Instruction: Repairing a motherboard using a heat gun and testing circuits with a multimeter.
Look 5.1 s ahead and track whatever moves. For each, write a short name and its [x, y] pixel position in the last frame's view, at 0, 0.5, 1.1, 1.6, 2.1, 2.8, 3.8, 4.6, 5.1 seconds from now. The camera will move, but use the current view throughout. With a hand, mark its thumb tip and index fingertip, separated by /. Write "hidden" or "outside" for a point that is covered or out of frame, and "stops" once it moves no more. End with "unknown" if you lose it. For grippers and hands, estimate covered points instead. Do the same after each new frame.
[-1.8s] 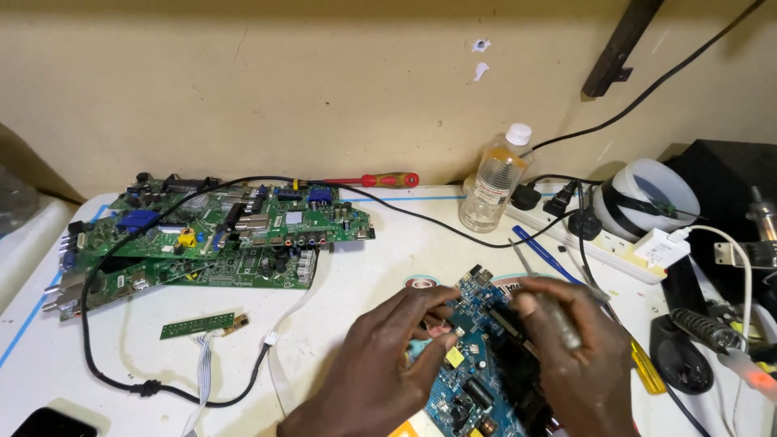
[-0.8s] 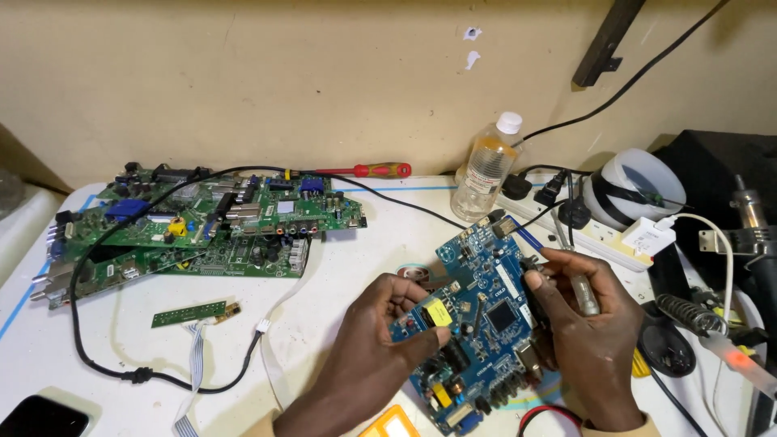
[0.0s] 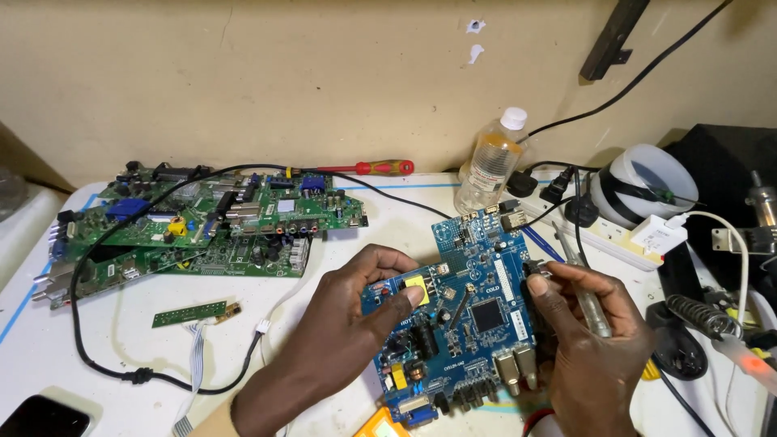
blue motherboard: [461, 318] [453, 324] [454, 323] [451, 320] [287, 191] [248, 221] [237, 222] stops
metal tweezers: [583, 291] [563, 300] [568, 294] [565, 288] [556, 298] [446, 298] [501, 272] [498, 271] [477, 282]
screwdriver with black and red handle: hidden hidden hidden hidden [397, 322] [397, 322] [401, 316] [355, 322] [314, 341]
left hand: [418, 290]/[415, 272] [418, 324]/[422, 269] [416, 309]/[422, 268] [406, 277]/[403, 277] [218, 180]/[222, 183] [194, 195]/[186, 228] [385, 342]/[403, 306] [341, 339]/[371, 299] [331, 344]/[330, 304]
right hand: [534, 282]/[555, 267] [515, 291]/[539, 276] [518, 290]/[541, 275] [520, 288]/[544, 274] [538, 277]/[521, 270] [457, 320]/[448, 301] [540, 308]/[513, 270] [533, 316]/[510, 280] [477, 302]/[470, 274]

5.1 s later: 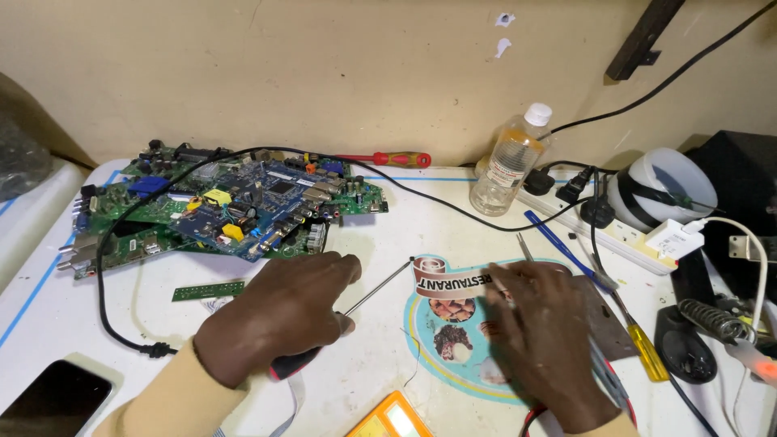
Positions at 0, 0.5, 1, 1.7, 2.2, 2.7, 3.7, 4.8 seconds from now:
screwdriver with black and red handle: [330, 325] [321, 326] [313, 328] [302, 331] stops
grey probe with black lead: [603, 376] [603, 376] [547, 304] [561, 333] [574, 365] [508, 316] [486, 291] [381, 210]
grey probe with red lead: [606, 362] [606, 362] [581, 339] [564, 323] [585, 353] [519, 316] [503, 302] [384, 404]
left hand: [347, 329]/[347, 291] [327, 323]/[351, 289] [394, 280]/[393, 263] [423, 286]/[438, 281] [442, 276]/[439, 284] [451, 274]/[434, 280] [463, 314]/[491, 300] [393, 229]/[399, 223]
right hand: [494, 295]/[486, 268] [403, 296]/[404, 243] [560, 288]/[543, 274] [574, 354]/[572, 338] [569, 340]/[576, 316] [531, 289]/[537, 266] [504, 286]/[528, 264] [414, 432]/[411, 426]

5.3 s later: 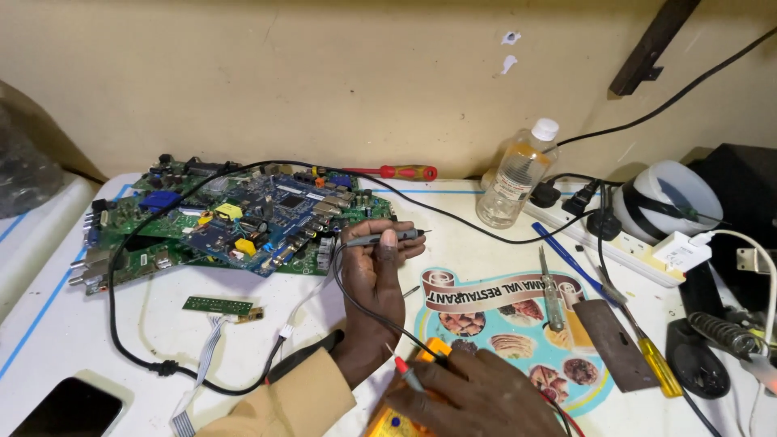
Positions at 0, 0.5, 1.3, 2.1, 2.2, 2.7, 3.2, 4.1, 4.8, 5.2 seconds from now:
yellow multimeter: [407, 395] [401, 345] [401, 347] [413, 270] stops
grey probe with black lead: [382, 238] [366, 221] [389, 213] [429, 271] [431, 271] [417, 244] [497, 340] [443, 292] stops
grey probe with red lead: [410, 378] [471, 340] [426, 337] [508, 295] [503, 293] [537, 291] [574, 329] hidden outside [740, 333]
left hand: [390, 233]/[396, 229] [365, 216]/[372, 216] [394, 207]/[400, 206] [443, 259]/[439, 268] [443, 260]/[440, 267] [433, 242]/[425, 242] [529, 333]/[529, 331] [468, 290]/[472, 292] stops
right hand: [413, 402]/[393, 392] [432, 362]/[417, 332] [391, 398]/[410, 338] [463, 292]/[468, 285] [467, 291]/[466, 279] [504, 272]/[492, 262] [538, 306]/[544, 303] outside outside outside

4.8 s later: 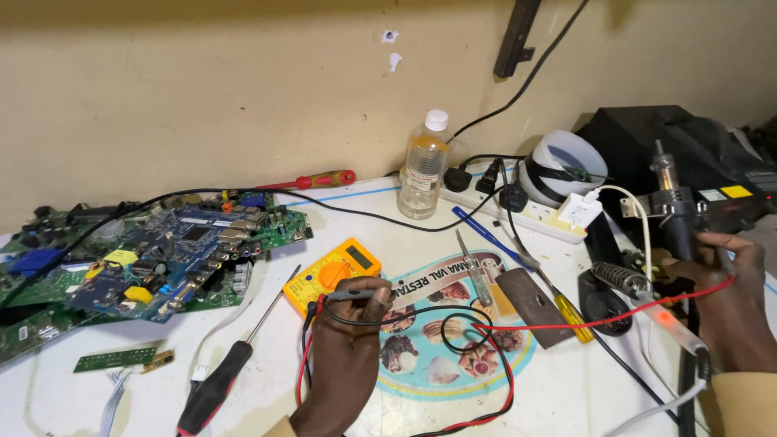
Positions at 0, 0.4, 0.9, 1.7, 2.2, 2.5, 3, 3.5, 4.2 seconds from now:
grey probe with black lead: [357, 295] [353, 295] [339, 291] [345, 295] [346, 297] [346, 300] [346, 299] [349, 288] [379, 273]
grey probe with red lead: [725, 260] [618, 275] [460, 298] [440, 313] [440, 320] [439, 323] [436, 324] [464, 272] [454, 273]
left hand: [384, 290]/[390, 291] [380, 289]/[386, 287] [361, 284]/[371, 276] [380, 290]/[380, 283] [375, 291]/[378, 288] [374, 293]/[378, 291] [376, 293]/[377, 291] [376, 284]/[377, 282] [394, 270]/[403, 275]
right hand: [669, 261]/[709, 237] [727, 251]/[674, 238] [430, 280]/[429, 271] [408, 300]/[414, 294] [407, 307]/[413, 303] [406, 310]/[411, 303] [404, 311]/[409, 304] [437, 271]/[437, 268] [428, 269]/[425, 282]

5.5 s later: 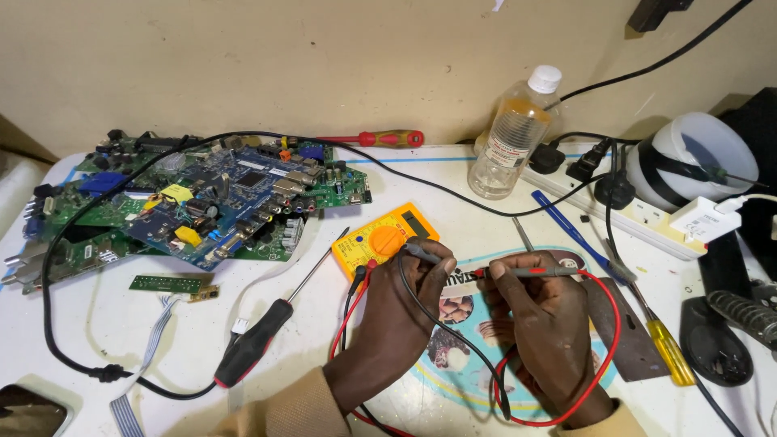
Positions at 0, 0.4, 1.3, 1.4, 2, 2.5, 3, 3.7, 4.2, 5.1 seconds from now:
grey probe with black lead: [427, 256] [430, 255] [428, 257] [427, 256] [428, 252] [431, 251] [430, 253] [435, 255] [450, 281] [442, 263]
grey probe with red lead: [528, 273] [527, 273] [516, 293] [515, 294] [538, 294] [537, 298] [529, 300] [529, 299] [527, 301] [527, 293]
left hand: [449, 256]/[452, 264] [449, 257]/[453, 266] [451, 260]/[452, 266] [449, 260]/[451, 263] [453, 257]/[453, 264] [455, 256]/[456, 265] [454, 255]/[456, 268] [459, 258]/[462, 268] [459, 276]/[465, 281] [459, 259]/[462, 268]
right hand: [497, 263]/[492, 273] [494, 264]/[488, 273] [482, 275]/[481, 283] [481, 277]/[480, 281] [498, 273]/[501, 277] [496, 272]/[501, 281] [490, 278]/[493, 290] [492, 274]/[492, 288] [492, 280]/[497, 289] [491, 271]/[493, 278]

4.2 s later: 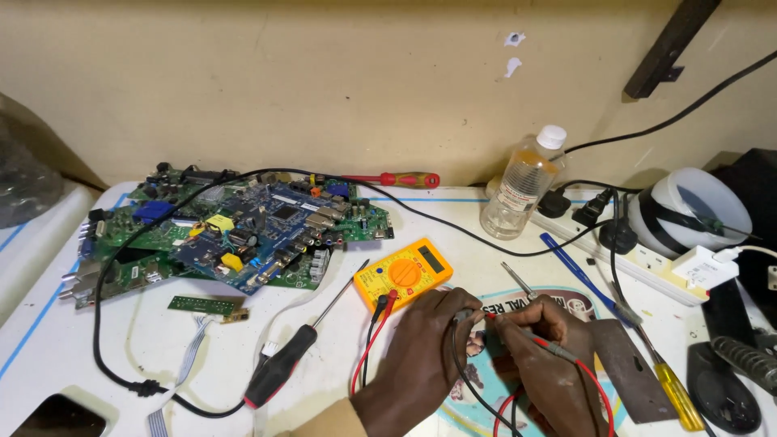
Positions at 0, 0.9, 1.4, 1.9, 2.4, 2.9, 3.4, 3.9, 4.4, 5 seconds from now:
grey probe with black lead: [466, 317] [458, 300] [460, 299] [455, 296] [455, 301] [452, 297] [454, 300] [443, 293] [473, 340] [563, 349]
grey probe with red lead: [537, 340] [536, 332] [536, 337] [531, 333] [535, 341] [532, 340] [534, 342] [526, 348] [481, 371] [433, 293]
left hand: [475, 312]/[479, 318] [474, 297]/[476, 305] [476, 295]/[479, 303] [475, 294]/[476, 304] [473, 295]/[476, 303] [470, 292]/[472, 303] [475, 296]/[476, 304] [476, 292]/[480, 288] [464, 356]/[501, 293] [469, 296]/[466, 297]
right hand: [503, 318]/[507, 327] [503, 309]/[504, 316] [501, 312]/[501, 318] [497, 310]/[500, 321] [500, 315]/[502, 326] [500, 315]/[500, 325] [499, 316]/[501, 328] [492, 325]/[497, 327] [484, 342]/[485, 311] [517, 317]/[531, 327]

